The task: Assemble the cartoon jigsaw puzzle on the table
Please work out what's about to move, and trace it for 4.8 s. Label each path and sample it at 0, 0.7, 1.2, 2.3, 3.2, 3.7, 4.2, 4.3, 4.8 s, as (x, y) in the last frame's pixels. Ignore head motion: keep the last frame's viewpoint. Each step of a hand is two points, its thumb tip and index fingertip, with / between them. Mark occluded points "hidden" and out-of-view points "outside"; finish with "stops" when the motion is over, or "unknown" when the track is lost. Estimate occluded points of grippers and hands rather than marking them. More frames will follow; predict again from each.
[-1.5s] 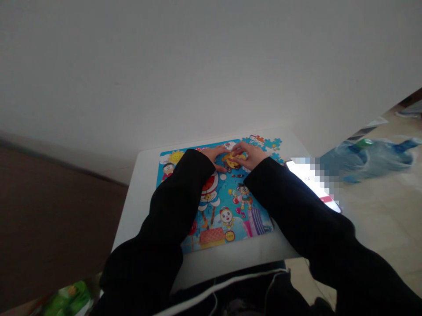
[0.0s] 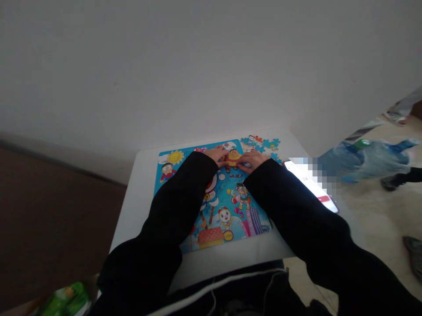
left hand: (229, 164)/(226, 160) (228, 164)/(226, 158) (227, 164)/(229, 153) (226, 164)/(227, 153) (226, 164)/(228, 153) (226, 164)/(227, 153) (226, 164)/(227, 153) (226, 164)/(227, 152) (230, 153)/(232, 149)
right hand: (238, 165)/(234, 162) (235, 167)/(231, 165) (254, 175)/(251, 172) (275, 144)/(272, 139) (275, 148)/(275, 143) (278, 141)/(274, 138) (277, 147)/(273, 143) (276, 148)/(272, 143) (275, 152)/(273, 146)

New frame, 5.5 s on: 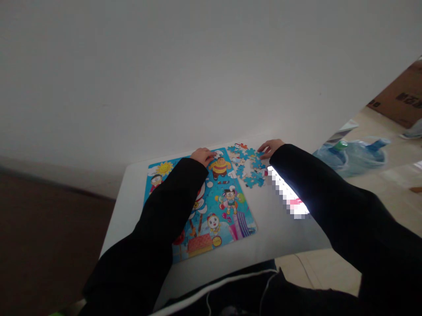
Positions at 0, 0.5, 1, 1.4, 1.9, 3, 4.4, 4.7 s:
left hand: (213, 159)/(216, 155) (214, 158)/(215, 154) (245, 161)/(247, 156) (248, 162)/(250, 158) (248, 164)/(250, 159) (246, 163)/(249, 159) (237, 153)/(239, 145) (234, 149)/(233, 138)
right hand: (261, 158)/(258, 153) (260, 158)/(257, 153) (259, 157)/(258, 153) (259, 158)/(257, 154) (259, 158)/(258, 154) (258, 159)/(254, 156) (256, 160)/(246, 143) (256, 160)/(248, 141)

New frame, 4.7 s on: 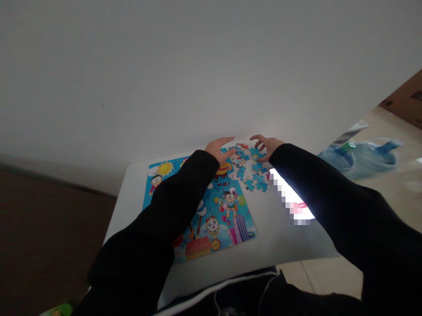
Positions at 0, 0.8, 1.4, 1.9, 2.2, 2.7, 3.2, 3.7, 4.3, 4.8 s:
blue jigsaw piece with yellow-green patch: hidden hidden hidden hidden (216, 203) (216, 203) (216, 203) (216, 203) (216, 203) (230, 198)
left hand: (234, 150)/(234, 139) (144, 250)/(160, 220) (179, 250)/(179, 229) (199, 234)/(201, 214) (205, 227)/(209, 209) (214, 209)/(216, 202) (209, 206)/(213, 202) (210, 208)/(214, 205) (212, 208)/(215, 203) (214, 211)/(215, 198)
right hand: (258, 161)/(250, 141) (230, 167)/(216, 143) (225, 195)/(209, 168) (221, 204)/(207, 181) (231, 197)/(224, 188) (232, 200)/(227, 194) (236, 196)/(231, 192) (236, 198)/(233, 195) (236, 198)/(232, 194) (237, 201)/(236, 198)

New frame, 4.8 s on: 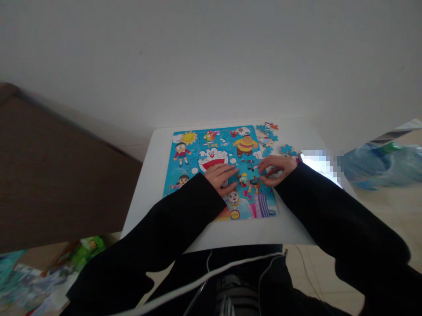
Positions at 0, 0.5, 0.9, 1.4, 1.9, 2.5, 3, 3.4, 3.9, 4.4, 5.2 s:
blue jigsaw piece with yellow-green patch: (255, 173) (245, 180) (242, 185) (238, 184) (238, 189) (242, 177) (240, 175) (238, 175) stops
left hand: (236, 183)/(238, 171) (240, 188)/(240, 174) (237, 200)/(235, 185) (238, 199)/(235, 186) (236, 196)/(235, 186) (234, 195)/(229, 188) (234, 193)/(236, 180) stops
right hand: (262, 177)/(261, 174) (248, 183)/(247, 179) (251, 190)/(247, 195) (266, 171)/(260, 171) (237, 202)/(236, 189) (242, 186)/(241, 180) (242, 176)/(241, 172) (243, 177)/(237, 174) (242, 176)/(237, 175) (239, 177)/(235, 172) (243, 172)/(238, 169)

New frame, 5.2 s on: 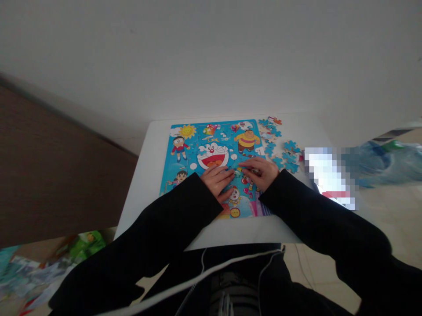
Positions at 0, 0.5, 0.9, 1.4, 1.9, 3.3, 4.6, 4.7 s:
left hand: (234, 189)/(236, 177) (230, 188)/(228, 176) (233, 187)/(235, 174) (232, 187)/(234, 174) (234, 190)/(238, 175) (234, 189)/(240, 176) (232, 184)/(236, 179) (230, 181)/(232, 179)
right hand: (244, 169)/(239, 166) (248, 164)/(250, 160) (244, 168)/(243, 161) (245, 171)/(240, 167) (245, 174)/(244, 171) (251, 170)/(249, 171) (245, 180)/(243, 180) (245, 179)/(243, 180)

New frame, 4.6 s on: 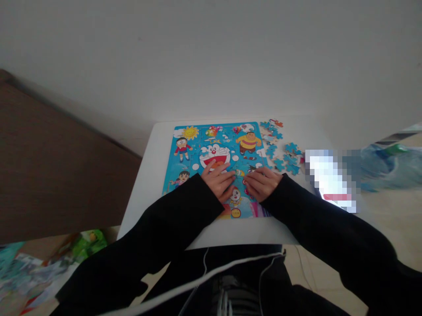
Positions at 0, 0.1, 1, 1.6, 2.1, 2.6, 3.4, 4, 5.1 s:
blue jigsaw piece with white patch: hidden hidden (271, 166) (236, 161) stops
left hand: (234, 184)/(238, 179) (232, 182)/(234, 179) (227, 185)/(228, 177) (233, 190)/(238, 175) (236, 192)/(240, 169) stops
right hand: (246, 181)/(245, 181) (246, 180)/(244, 181) (266, 173)/(265, 161) (241, 160)/(234, 160) (240, 164)/(235, 158) (248, 162)/(242, 157) (243, 166)/(236, 160) (243, 167)/(238, 162) (244, 163)/(238, 160)

